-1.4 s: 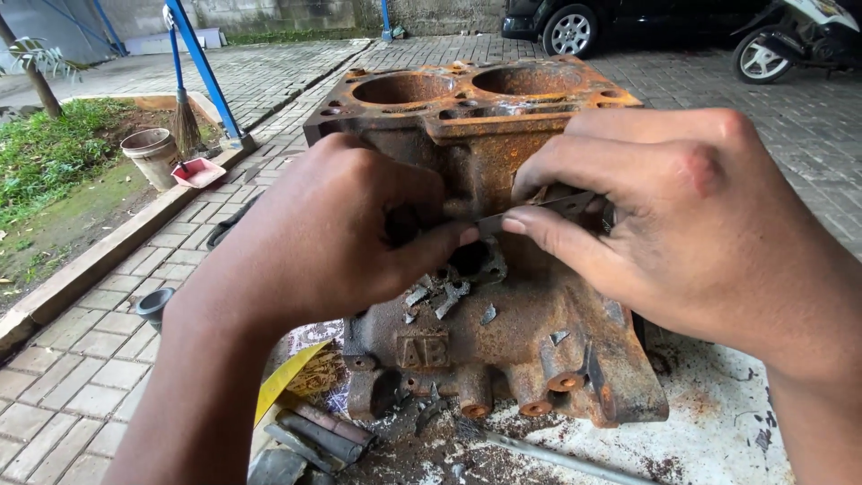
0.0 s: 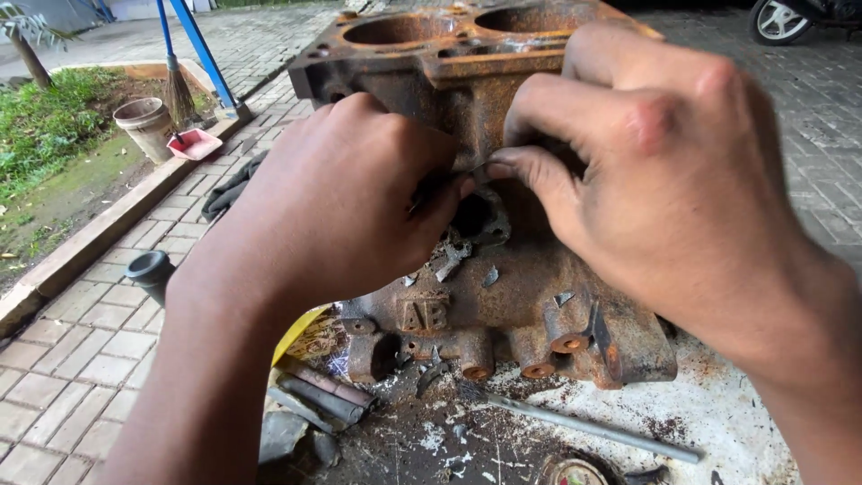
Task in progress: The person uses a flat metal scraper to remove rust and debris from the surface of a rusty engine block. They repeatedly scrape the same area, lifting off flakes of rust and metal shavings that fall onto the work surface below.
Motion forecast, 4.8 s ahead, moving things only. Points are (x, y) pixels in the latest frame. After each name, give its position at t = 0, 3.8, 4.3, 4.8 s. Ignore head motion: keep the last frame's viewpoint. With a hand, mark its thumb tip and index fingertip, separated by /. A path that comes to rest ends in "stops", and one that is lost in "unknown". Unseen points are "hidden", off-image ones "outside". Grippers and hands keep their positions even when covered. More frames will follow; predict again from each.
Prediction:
left hand: (447, 192)/(432, 175) (463, 186)/(409, 194) (443, 197)/(396, 211) (445, 191)/(399, 198)

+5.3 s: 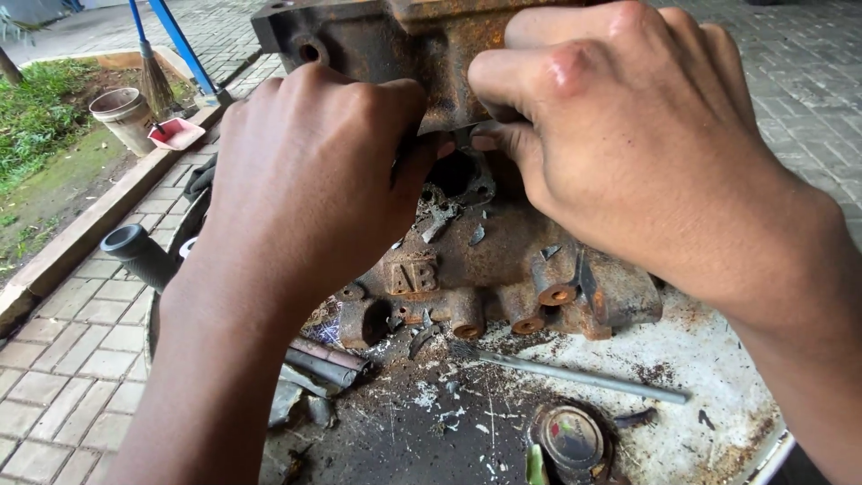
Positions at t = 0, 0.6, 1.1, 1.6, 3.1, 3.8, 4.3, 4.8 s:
flat metal scraper blade: (461, 128) (469, 137) (480, 129) (487, 151) (439, 121) (436, 94) (379, 55) (364, 171)
left hand: (430, 150)/(391, 135) (436, 153)/(396, 156) (447, 146)/(402, 158) (460, 154)/(420, 177) (360, 85)/(368, 98) (463, 126)/(425, 114) (372, 99)/(392, 106) (408, 137)/(391, 157)
right hand: (538, 117)/(544, 124) (501, 138)/(560, 123) (506, 148)/(558, 133) (512, 165)/(559, 147) (479, 207)/(435, 96) (488, 196)/(429, 39) (467, 107)/outside unknown

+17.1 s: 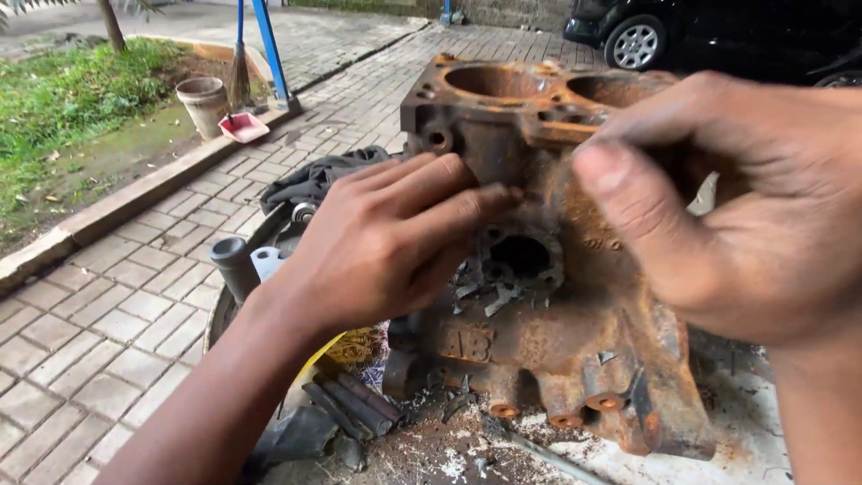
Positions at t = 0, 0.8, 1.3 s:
flat metal scraper blade: hidden (534, 181) (517, 245)
left hand: (470, 214)/(508, 199) (497, 181)/(561, 129) (488, 237)/(465, 231)
right hand: (665, 189)/(667, 202) (544, 230)/(556, 213) (545, 262)/(543, 250)

